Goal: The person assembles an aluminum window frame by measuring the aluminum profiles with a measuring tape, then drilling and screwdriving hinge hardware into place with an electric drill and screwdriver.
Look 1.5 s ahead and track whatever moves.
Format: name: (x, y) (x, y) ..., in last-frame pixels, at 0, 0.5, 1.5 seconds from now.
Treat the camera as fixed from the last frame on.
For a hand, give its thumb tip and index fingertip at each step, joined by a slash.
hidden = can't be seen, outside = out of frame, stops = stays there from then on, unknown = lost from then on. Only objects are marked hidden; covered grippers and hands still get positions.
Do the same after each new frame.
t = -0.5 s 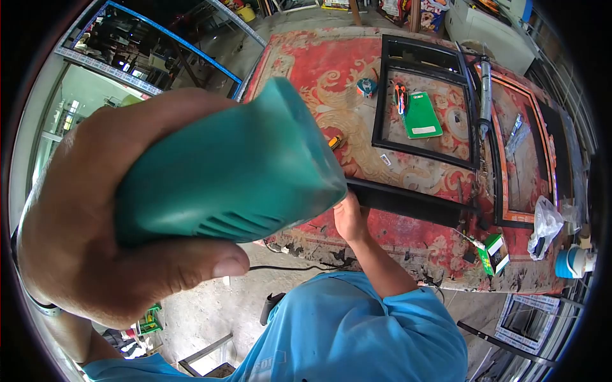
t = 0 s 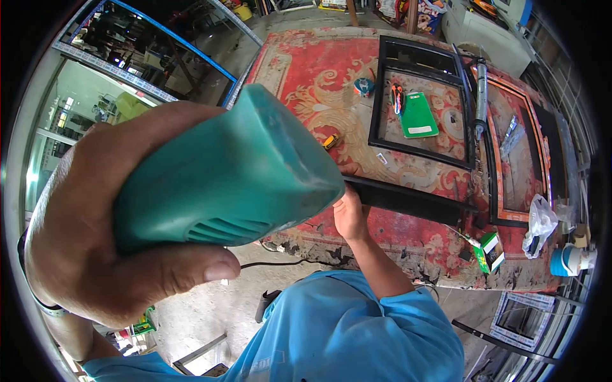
green electric drill: (234, 177) (212, 186) (109, 173)
left hand: (215, 318)/(198, 115) (200, 307)/(181, 131) (66, 255)/(72, 205)

